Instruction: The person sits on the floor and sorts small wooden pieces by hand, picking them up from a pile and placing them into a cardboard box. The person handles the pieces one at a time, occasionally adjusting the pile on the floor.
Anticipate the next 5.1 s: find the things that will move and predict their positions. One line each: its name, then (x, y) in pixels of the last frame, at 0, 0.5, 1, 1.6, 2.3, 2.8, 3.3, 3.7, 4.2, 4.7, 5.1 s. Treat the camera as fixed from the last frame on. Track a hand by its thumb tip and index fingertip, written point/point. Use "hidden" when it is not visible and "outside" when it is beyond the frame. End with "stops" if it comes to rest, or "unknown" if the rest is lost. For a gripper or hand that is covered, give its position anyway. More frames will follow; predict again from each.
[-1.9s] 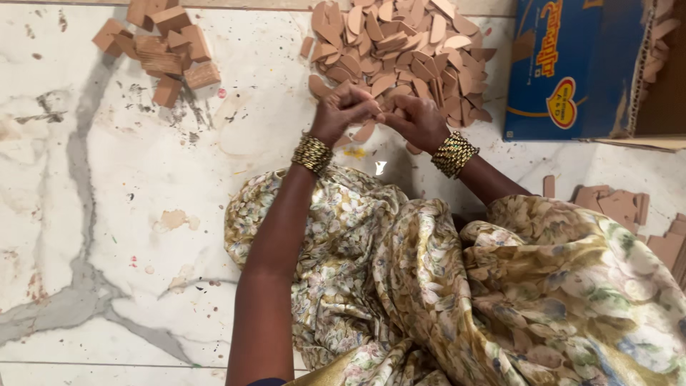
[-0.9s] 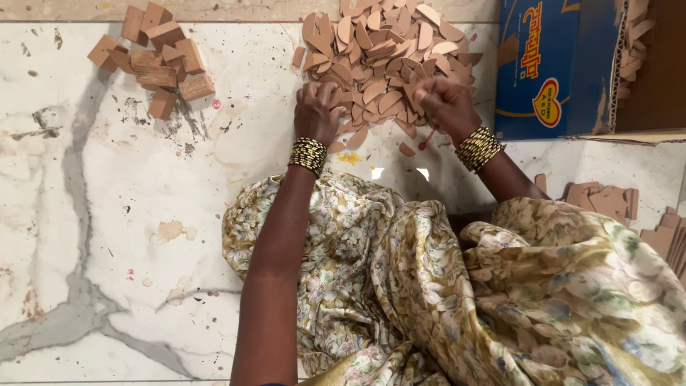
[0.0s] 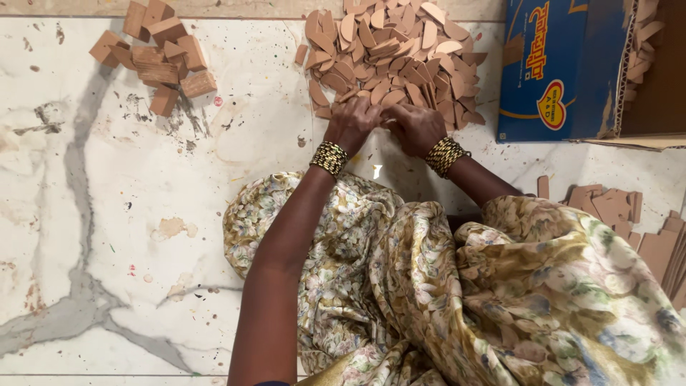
left hand: (380, 113)/(374, 108) (340, 89)/(345, 93) (358, 111)/(349, 110) (376, 120)/(360, 109) (364, 35)/(386, 26) (341, 162)/(325, 98) (364, 71)/(363, 24) (376, 58)/(374, 39) (351, 65)/(349, 57) (372, 90)/(370, 83) (339, 78)/(337, 75)
right hand: (381, 121)/(384, 112) (380, 124)/(376, 112) (381, 121)/(383, 112) (381, 116)/(384, 115) outside/(490, 2) (410, 120)/(415, 86) (396, 58)/(399, 44) (400, 55)/(403, 45) (413, 60)/(415, 53) (388, 91)/(386, 76) (422, 57)/(421, 65)

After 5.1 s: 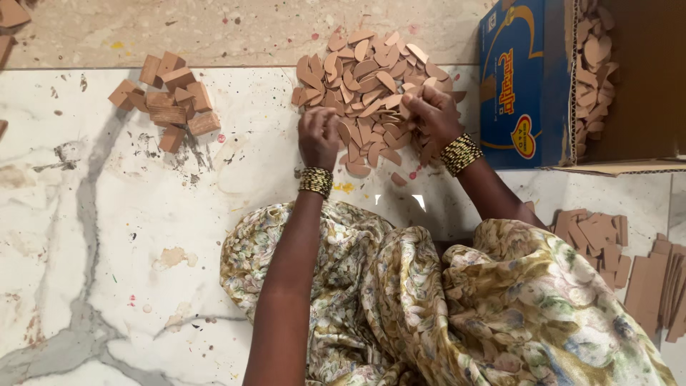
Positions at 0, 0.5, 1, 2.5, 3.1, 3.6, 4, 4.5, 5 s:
left hand: (334, 115)/(333, 113) (371, 141)/(365, 124) (352, 121)/(346, 110) (352, 125)/(317, 100) (372, 131)/(366, 115) (336, 126)/(338, 113) (358, 131)/(354, 123) (341, 113)/(341, 115) (367, 113)/(361, 96)
right hand: (409, 95)/(409, 102) (380, 120)/(385, 109) (379, 107)/(380, 106) (431, 149)/(450, 108) (420, 143)/(419, 127) (422, 110)/(418, 103) (390, 91)/(388, 73) (442, 105)/(440, 100) (392, 114)/(399, 105)

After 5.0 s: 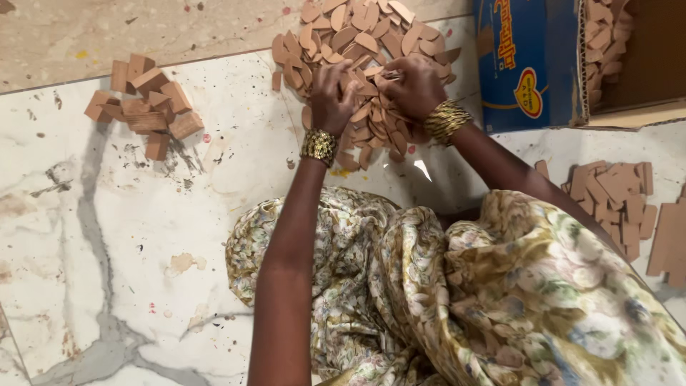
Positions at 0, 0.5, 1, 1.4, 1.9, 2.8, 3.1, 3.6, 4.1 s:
handful of wooden pieces: hidden hidden hidden hidden hidden (357, 74) (380, 53) hidden hidden
left hand: (357, 86)/(348, 68) (317, 82)/(312, 80) (363, 105)/(351, 99) (350, 97)/(340, 100) (355, 96)/(345, 98) (321, 73)/(343, 58) (308, 66)/(340, 37) (273, 96)/(276, 94) (303, 82)/(299, 76)
right hand: (384, 84)/(392, 72) (419, 59)/(421, 60) (423, 80)/(410, 81) (416, 102)/(417, 95) (401, 88)/(409, 87) (351, 73)/(363, 57) (373, 48)/(373, 40) unknown

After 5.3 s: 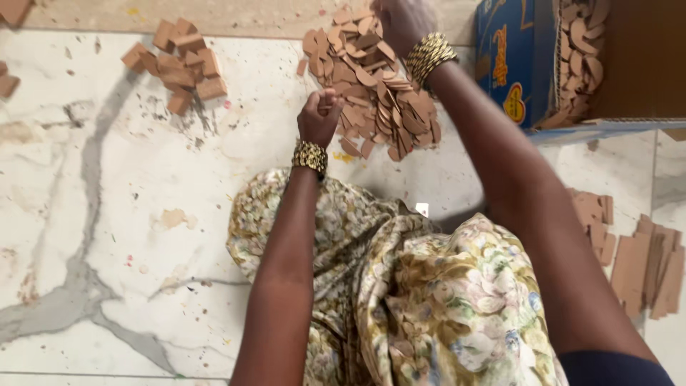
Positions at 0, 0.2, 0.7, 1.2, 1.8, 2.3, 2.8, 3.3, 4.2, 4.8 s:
left hand: (342, 96)/(333, 91) (326, 96)/(320, 90) (371, 64)/(378, 50) (356, 43)/(352, 26) (367, 41)/(367, 45) outside (323, 22)/(329, 32) (347, 94)/(352, 79) (353, 86)/(355, 77) (366, 51)/(388, 59)
right hand: (373, 5)/(370, 7) (364, 31)/(362, 25) (389, 74)/(385, 57) (401, 47)/(401, 40) (371, 61)/(373, 38) (387, 7)/outside outside (370, 79)/(363, 71) (383, 75)/(381, 71) (376, 76)/(377, 51)

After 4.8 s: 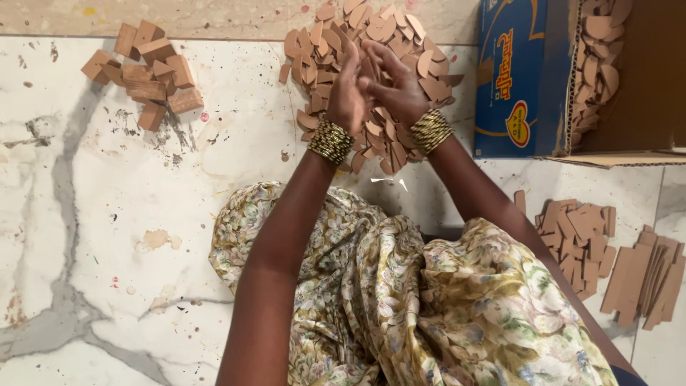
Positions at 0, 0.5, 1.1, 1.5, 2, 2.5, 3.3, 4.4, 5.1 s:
left hand: (356, 49)/(381, 55) outside (352, 78)/(327, 54) (347, 117)/(349, 79) (341, 106)/(342, 100) (362, 125)/(362, 108) (358, 113)/(351, 110) (358, 115)/(341, 106) (371, 96)/(367, 97)
right hand: (367, 76)/(369, 48) (671, 4)/outside (391, 112)/(392, 86) (380, 114)/(373, 107) (383, 104)/(384, 94) (372, 131)/(375, 119) (385, 126)/(386, 121) (378, 153)/(383, 143) (370, 161)/(376, 159)

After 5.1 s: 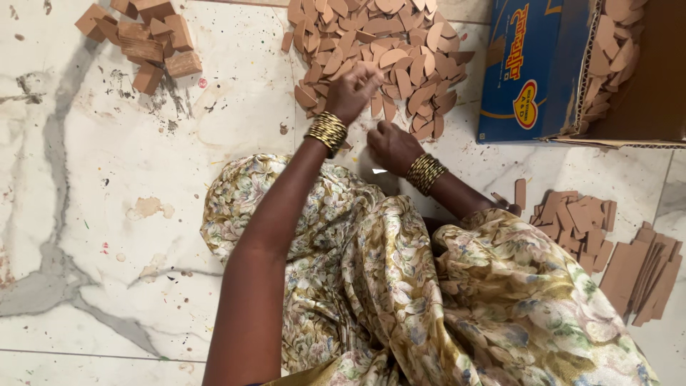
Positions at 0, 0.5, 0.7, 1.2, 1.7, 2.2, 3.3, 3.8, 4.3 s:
left hand: (376, 75)/(372, 76) (416, 126)/(406, 118) (419, 120)/(413, 100) (358, 85)/(352, 84) (356, 92)/(354, 93) (391, 17)/(381, 23) (465, 24)/outside (352, 132)/(321, 87) (362, 79)/(355, 42)
right hand: (371, 144)/(377, 142) (434, 95)/(429, 100) (432, 96)/(426, 94) (426, 82)/(427, 84) (388, 109)/(399, 107) (409, 42)/(442, 45) unknown

